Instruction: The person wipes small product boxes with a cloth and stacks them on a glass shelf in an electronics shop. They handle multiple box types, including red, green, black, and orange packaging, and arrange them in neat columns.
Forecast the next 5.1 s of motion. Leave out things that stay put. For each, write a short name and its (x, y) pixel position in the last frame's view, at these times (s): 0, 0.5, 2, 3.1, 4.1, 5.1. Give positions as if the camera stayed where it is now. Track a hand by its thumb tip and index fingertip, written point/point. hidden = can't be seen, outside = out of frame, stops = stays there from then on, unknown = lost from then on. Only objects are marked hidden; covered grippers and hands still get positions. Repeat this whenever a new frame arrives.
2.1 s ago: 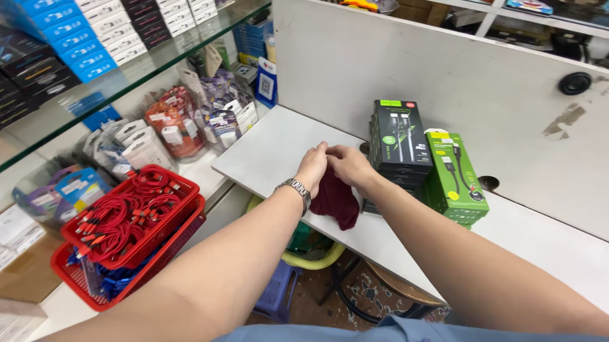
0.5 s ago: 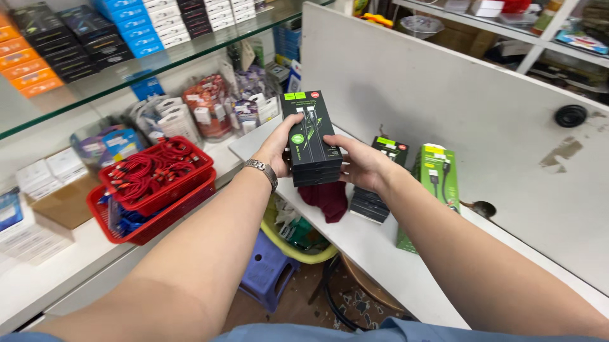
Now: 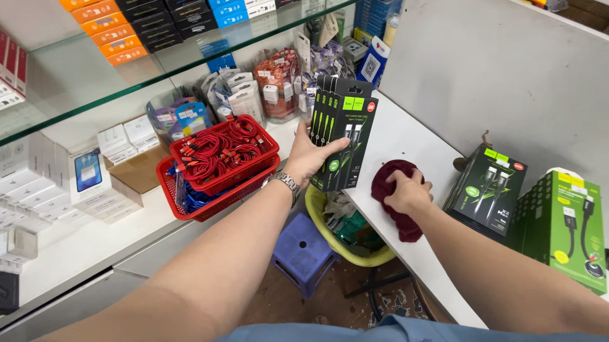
maroon cloth: (396, 195) (388, 110) (423, 175) (418, 187) stops
stack of black cable boxes: (341, 135) (343, 133) (369, 144) (215, 157) (364, 147) (383, 165)
stack of green cable boxes: (566, 228) (566, 228) (566, 228) (566, 228) (566, 228) (587, 251)
left hand: (346, 142)/(316, 122) (353, 134)/(324, 111) (338, 120)/(351, 138) (214, 136)/(224, 147) (359, 153)/(350, 164) (551, 209)/(533, 218)
right hand: (383, 200)/(390, 177) (390, 101)/(383, 87) (421, 165)/(423, 150) (245, 156)/(236, 159) (372, 162)/(365, 164) outside

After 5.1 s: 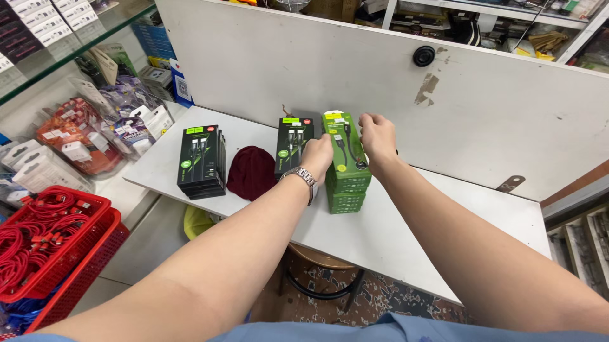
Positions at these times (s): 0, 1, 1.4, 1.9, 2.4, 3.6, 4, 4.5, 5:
stack of green cable boxes: (345, 152) (350, 132) (256, 147) outside outside outside outside outside outside
left hand: (327, 135)/(328, 146) (340, 126)/(347, 141) (240, 134)/(249, 147) outside outside outside outside outside outside
right hand: (363, 117)/(359, 120) (363, 132)/(348, 147) (269, 139)/(255, 155) outside outside outside outside outside outside

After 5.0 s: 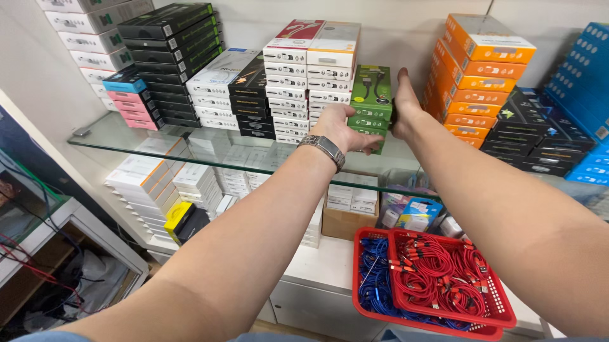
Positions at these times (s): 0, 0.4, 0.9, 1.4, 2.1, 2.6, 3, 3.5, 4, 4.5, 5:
stack of green cable boxes: (370, 106) (365, 106) (357, 126) stops
stack of green cable boxes: hidden hidden hidden hidden hidden hidden hidden hidden hidden outside (430, 309)
left hand: (352, 113)/(365, 121) (346, 108)/(355, 136) (371, 149)/(378, 150) (504, 310)/(493, 300) outside outside outside unknown
right hand: (402, 68)/(374, 102) (393, 77)/(359, 97) (430, 135)/(405, 149) outside/(541, 315) unknown

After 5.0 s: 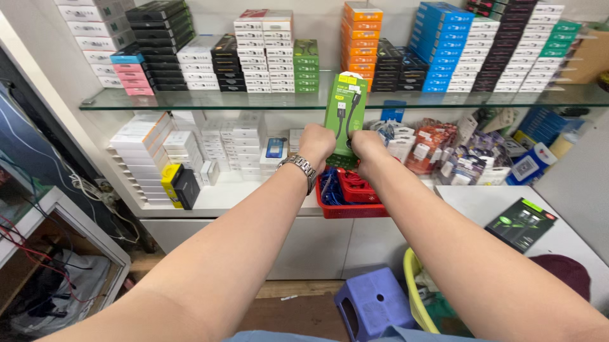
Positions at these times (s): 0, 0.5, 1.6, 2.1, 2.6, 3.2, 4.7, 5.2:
stack of green cable boxes: (344, 118) (320, 68) (309, 38) (307, 36) stops
left hand: (328, 135)/(329, 136) (307, 77)/(310, 79) (302, 41)/(311, 51) (303, 29)/(314, 46) (311, 47)/(328, 67) (344, 64)/(350, 73) (332, 45)/(350, 54) (331, 42)/(350, 49)
right hand: (349, 134)/(345, 135) (325, 73)/(323, 79) (316, 25)/(310, 33) (314, 25)/(311, 30) (336, 43)/(325, 57) (365, 88)/(355, 89) (365, 47)/(350, 51) (368, 41)/(349, 43)

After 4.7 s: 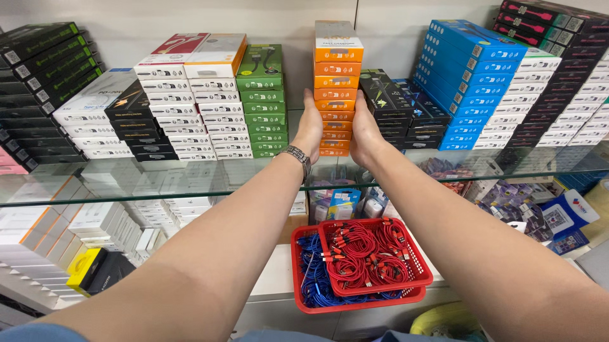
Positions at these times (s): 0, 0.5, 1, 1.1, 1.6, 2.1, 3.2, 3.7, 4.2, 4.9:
stack of orange boxes: (336, 90) (339, 93) (393, 178) (437, 215) outside hidden hidden hidden hidden hidden
left hand: (307, 90)/(336, 97) (303, 100)/(335, 102) (337, 202)/(363, 187) (373, 240)/(395, 211) outside unknown
right hand: (359, 92)/(336, 95) (368, 99)/(334, 98) (435, 219)/(381, 195) (484, 268)/(419, 230) unknown

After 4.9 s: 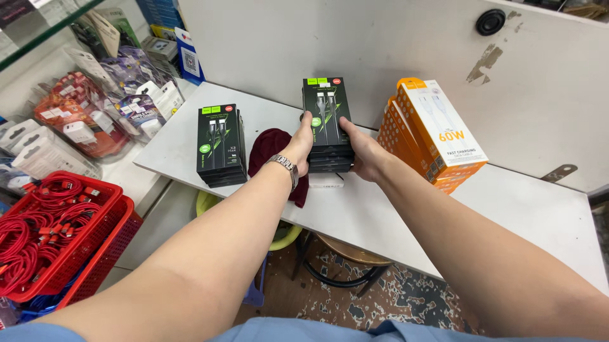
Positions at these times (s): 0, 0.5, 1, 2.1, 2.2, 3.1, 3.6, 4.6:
stack of black cable boxes: (327, 123) (299, 116) (241, 206) outside outside outside outside outside
left hand: (307, 111)/(320, 127) (270, 105)/(288, 118) (194, 204)/(232, 196) unknown
right hand: (343, 119)/(330, 134) (320, 102)/(303, 123) (260, 188)/(251, 212) outside outside outside outside outside

